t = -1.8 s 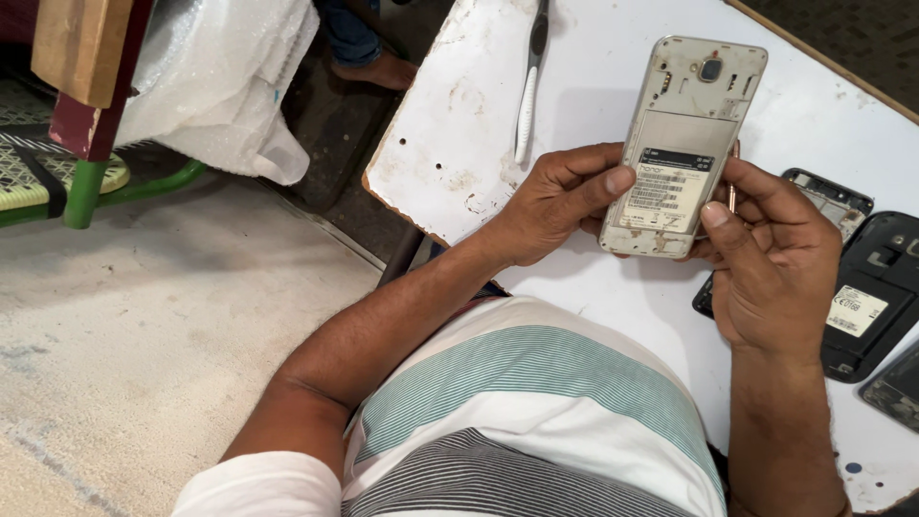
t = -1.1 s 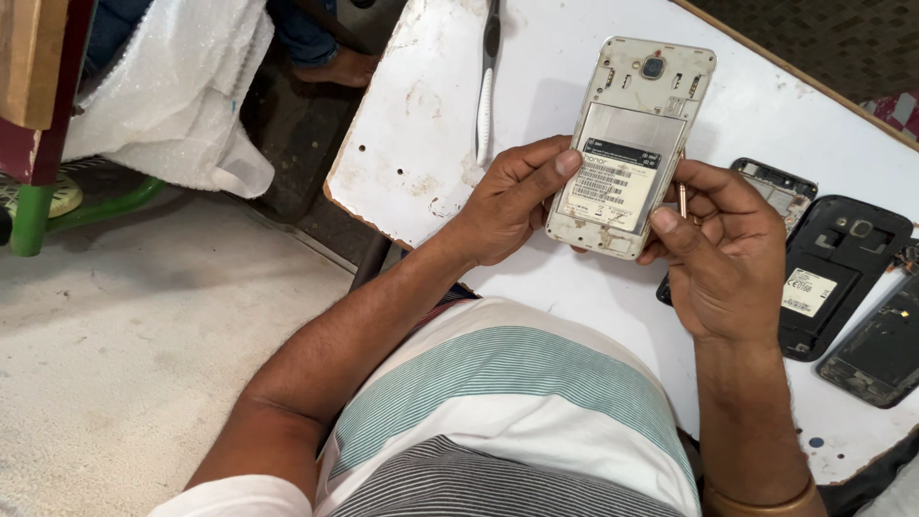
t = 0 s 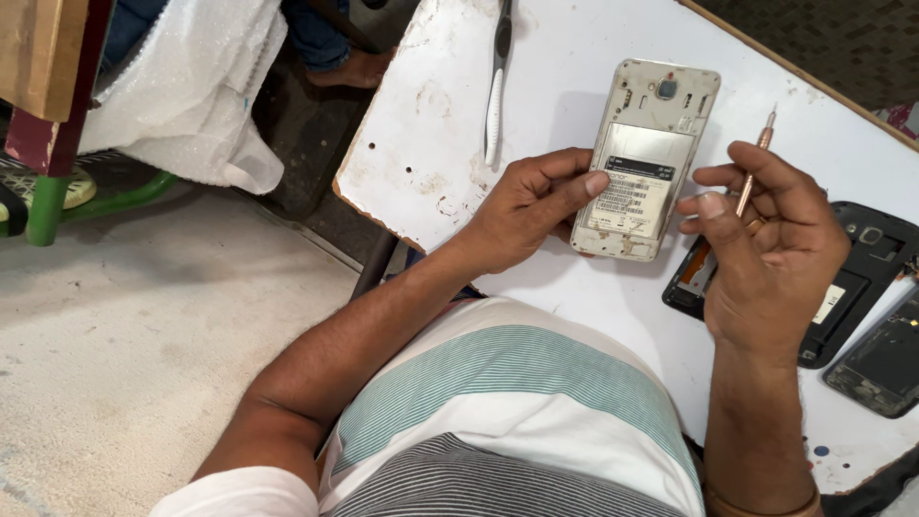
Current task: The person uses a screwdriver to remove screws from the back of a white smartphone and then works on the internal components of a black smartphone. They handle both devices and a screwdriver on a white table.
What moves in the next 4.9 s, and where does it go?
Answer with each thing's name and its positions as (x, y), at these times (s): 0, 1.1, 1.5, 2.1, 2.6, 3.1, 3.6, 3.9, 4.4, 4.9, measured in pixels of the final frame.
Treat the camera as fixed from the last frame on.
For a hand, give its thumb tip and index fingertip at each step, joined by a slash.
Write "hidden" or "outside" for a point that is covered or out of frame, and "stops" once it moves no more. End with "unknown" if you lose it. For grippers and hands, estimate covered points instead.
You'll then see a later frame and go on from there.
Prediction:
white smartphone with back cover off: (646, 159) (624, 158) stops
copper-colored precision screwdriver: (755, 164) (667, 208) (664, 204) (663, 203) (650, 201) (659, 196) (654, 196) stops
left hand: (597, 178)/(626, 166) (575, 248)/(579, 205) (576, 247)/(580, 204) stops
right hand: (701, 193)/(729, 153) (642, 204)/(692, 159) (648, 202)/(697, 159) (652, 200)/(701, 187) (636, 209)/(685, 181) (644, 205)/(699, 171) (640, 206)/(693, 175) (635, 204)/(687, 172) (636, 210)/(686, 182) (630, 204)/(684, 174)

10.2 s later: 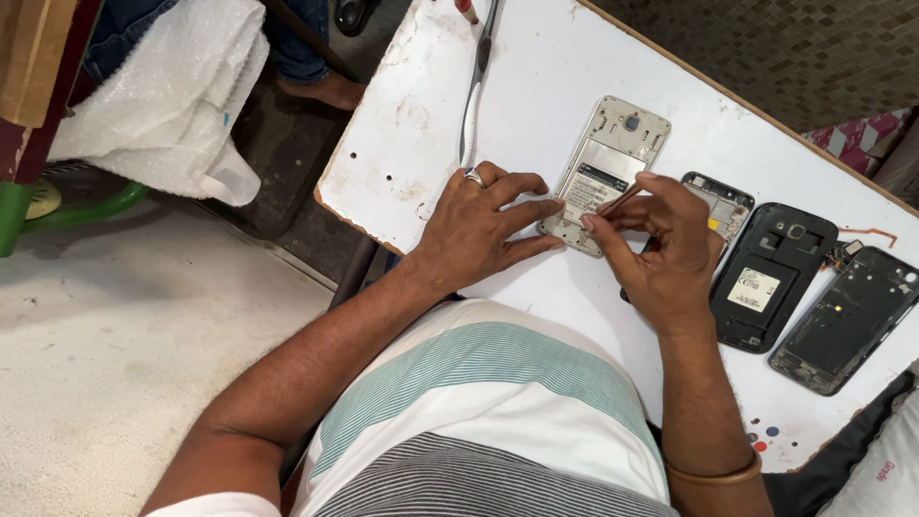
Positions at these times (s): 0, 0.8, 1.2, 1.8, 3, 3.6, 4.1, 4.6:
copper-colored precision screwdriver: (615, 203) (609, 205) (607, 206) (638, 196) (606, 208) (609, 207) stops
right hand: (590, 221)/(643, 175) (589, 226)/(635, 178) (588, 226)/(632, 179) (618, 211)/(678, 172) (592, 222)/(629, 182) (592, 223)/(635, 180) (595, 220)/(642, 175) (592, 220)/(642, 172)

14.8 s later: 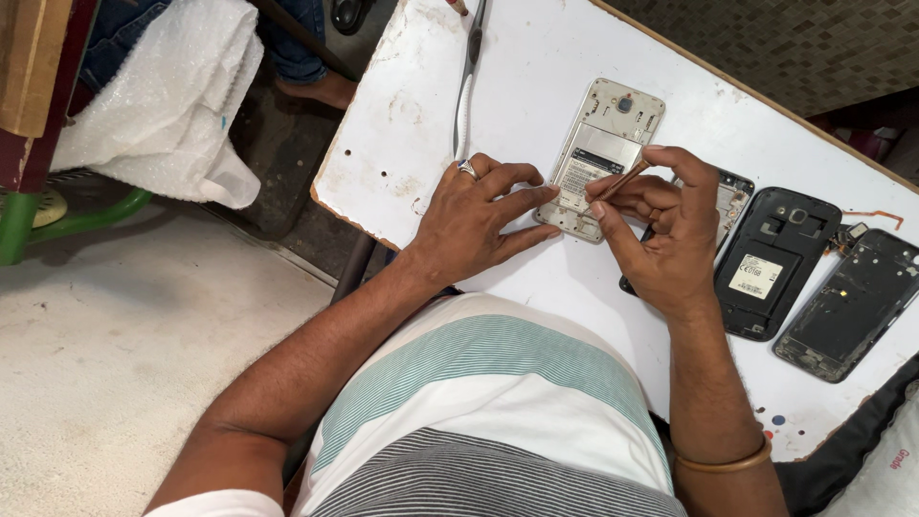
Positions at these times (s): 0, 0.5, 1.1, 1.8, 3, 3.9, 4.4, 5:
copper-colored precision screwdriver: (619, 182) (615, 184) (610, 185) (609, 187) (615, 184) (610, 186) (603, 190) (601, 191)
right hand: (601, 204)/(647, 152) (598, 206)/(643, 153) (592, 206)/(636, 153) (586, 206)/(634, 154) (596, 205)/(641, 154) (592, 206)/(634, 154) (587, 210)/(625, 159) (582, 211)/(625, 157)

